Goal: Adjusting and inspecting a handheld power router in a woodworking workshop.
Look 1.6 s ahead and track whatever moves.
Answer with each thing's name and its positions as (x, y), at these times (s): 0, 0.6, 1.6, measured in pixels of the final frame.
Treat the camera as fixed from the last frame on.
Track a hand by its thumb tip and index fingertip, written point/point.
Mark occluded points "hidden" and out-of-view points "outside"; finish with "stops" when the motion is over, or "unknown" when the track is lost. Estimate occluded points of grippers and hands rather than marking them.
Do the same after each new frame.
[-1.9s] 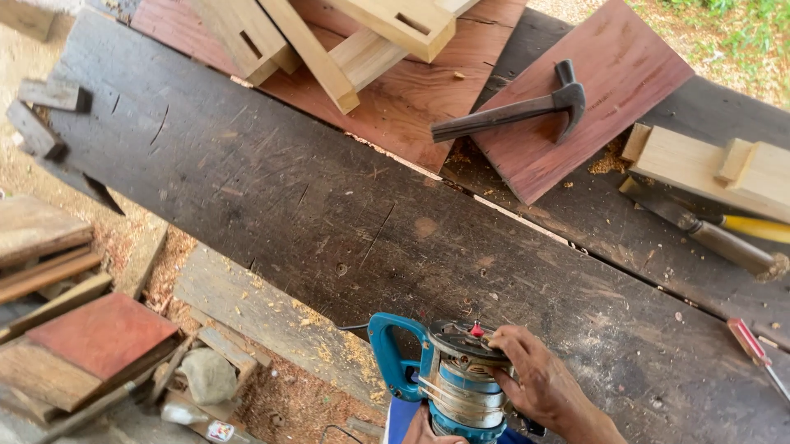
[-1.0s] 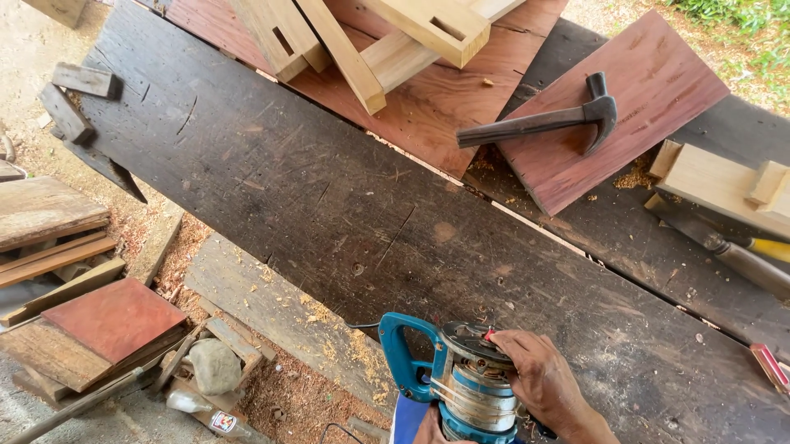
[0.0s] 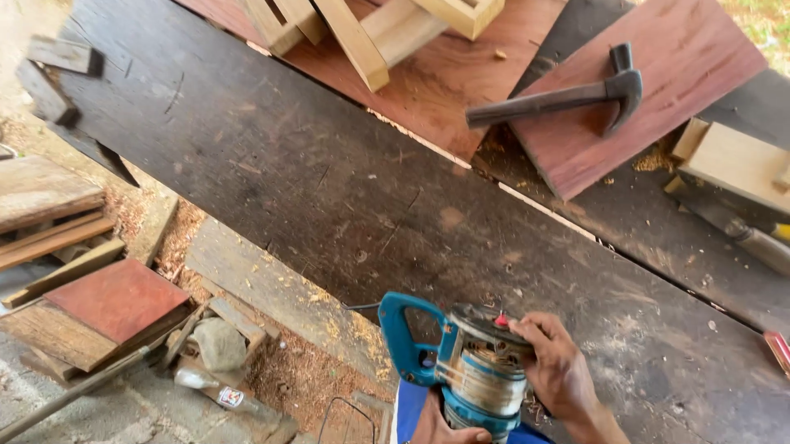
left hand: outside/(447, 387) (470, 421)/(450, 357) (432, 389)/(449, 400)
right hand: (519, 351)/(514, 320) (510, 345)/(508, 327) (511, 335)/(505, 317)

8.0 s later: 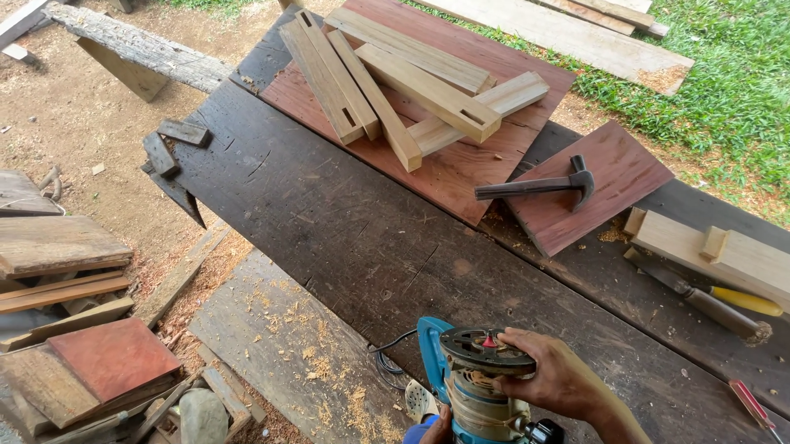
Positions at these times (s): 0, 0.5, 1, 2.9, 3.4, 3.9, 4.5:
right hand: (496, 388)/(501, 332) (499, 385)/(502, 326) (497, 390)/(500, 327) (490, 390)/(500, 340) (492, 386)/(502, 340) (483, 385)/(493, 351) (473, 376)/(494, 332)

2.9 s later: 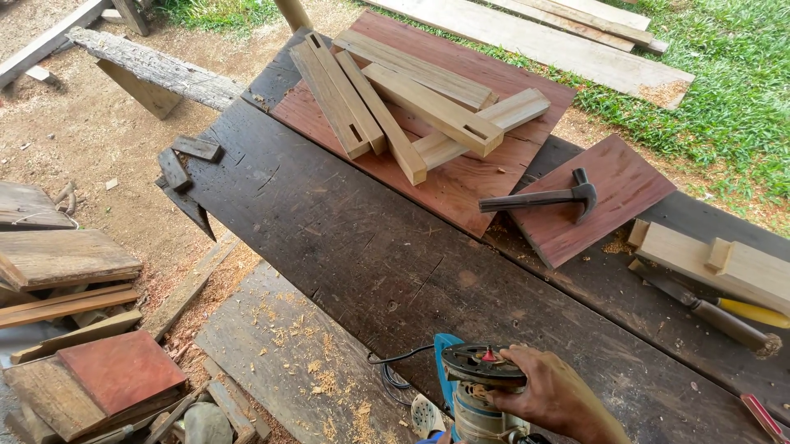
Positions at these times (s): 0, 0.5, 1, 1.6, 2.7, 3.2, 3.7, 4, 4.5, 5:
blue and silver power router: (478, 401) (479, 401) (480, 398) (475, 390) (485, 387) (486, 386) (487, 390) (486, 384) (484, 376) (486, 386)
right hand: (492, 401)/(502, 352) (494, 398)/(504, 352) (485, 397)/(496, 363) (475, 387)/(496, 344) unknown

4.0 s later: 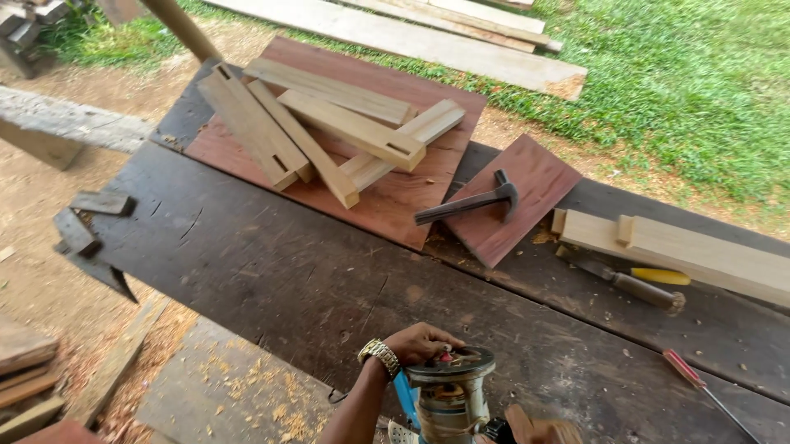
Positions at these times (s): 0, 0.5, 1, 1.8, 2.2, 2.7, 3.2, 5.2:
blue and silver power router: (448, 397) (445, 390) (447, 400) (448, 412) (453, 417) (454, 418) (456, 416) (480, 353)
left hand: (449, 349)/(462, 348) (444, 352)/(460, 349) (445, 353)/(459, 344) (446, 353)/(461, 345) (447, 351)/(463, 347) (446, 351)/(462, 346) (447, 351)/(464, 344) (455, 314)/(459, 325)
right hand: (495, 434)/(512, 423) (486, 425)/(485, 409) (491, 431)/(482, 413) outside/(492, 414) (486, 441)/(504, 420) outside/(494, 412) (484, 441)/(499, 416) unknown

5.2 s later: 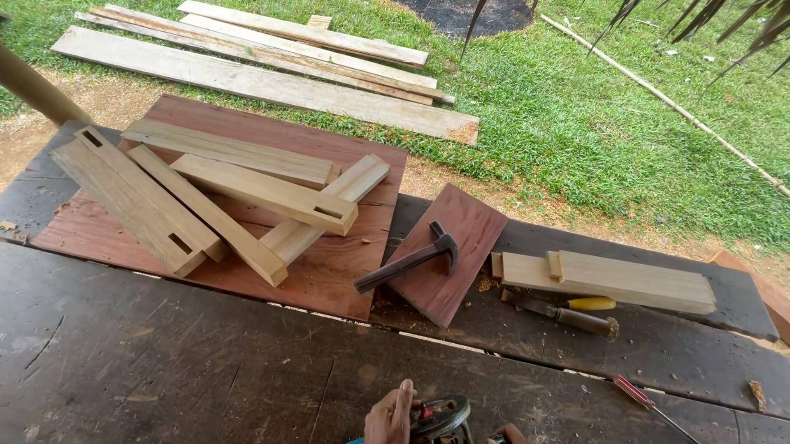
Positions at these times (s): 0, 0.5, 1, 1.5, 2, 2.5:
blue and silver power router: (439, 423) (448, 418) (454, 424) (447, 429) outside (472, 443)
left hand: (405, 384)/(411, 394) (428, 435)/(422, 426) (437, 403)/(427, 409) (437, 430)/(419, 416) outside outside

